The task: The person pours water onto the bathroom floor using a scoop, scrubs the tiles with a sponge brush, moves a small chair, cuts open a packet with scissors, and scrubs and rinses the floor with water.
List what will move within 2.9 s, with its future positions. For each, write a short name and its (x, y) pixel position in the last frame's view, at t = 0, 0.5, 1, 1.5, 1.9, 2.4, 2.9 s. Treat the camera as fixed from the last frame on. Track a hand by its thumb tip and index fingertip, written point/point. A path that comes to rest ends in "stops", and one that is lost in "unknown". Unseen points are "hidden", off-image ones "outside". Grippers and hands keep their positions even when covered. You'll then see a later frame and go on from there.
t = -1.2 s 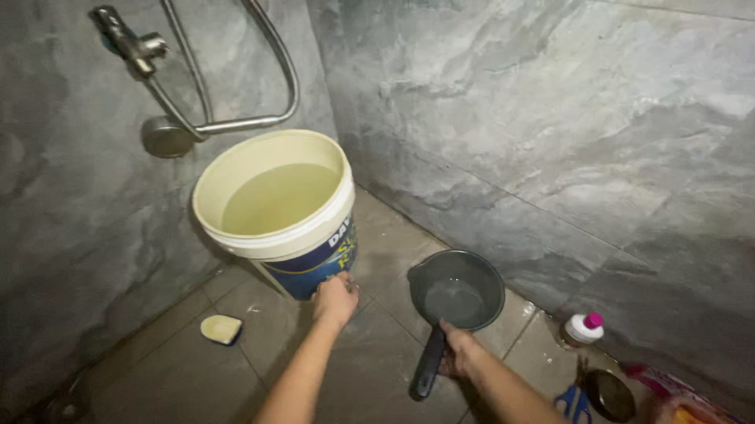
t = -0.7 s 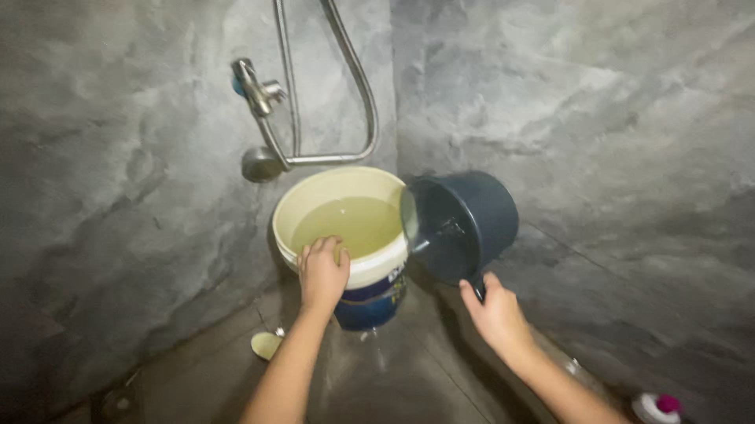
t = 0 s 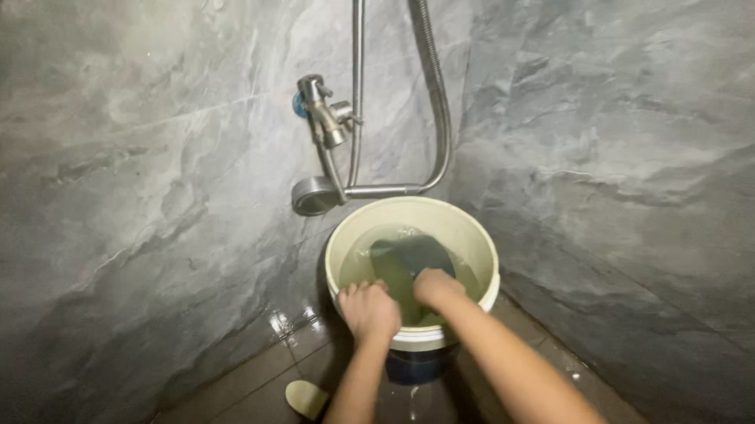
dark plastic water scoop: (414, 264) (435, 265) (549, 259) outside outside outside outside
left hand: (383, 301)/(383, 293) (379, 278)/(374, 275) (481, 304)/(471, 301) outside/(504, 414) outside outside outside
right hand: (420, 287)/(426, 295) (439, 292)/(447, 297) (568, 292)/(572, 307) outside outside outside outside

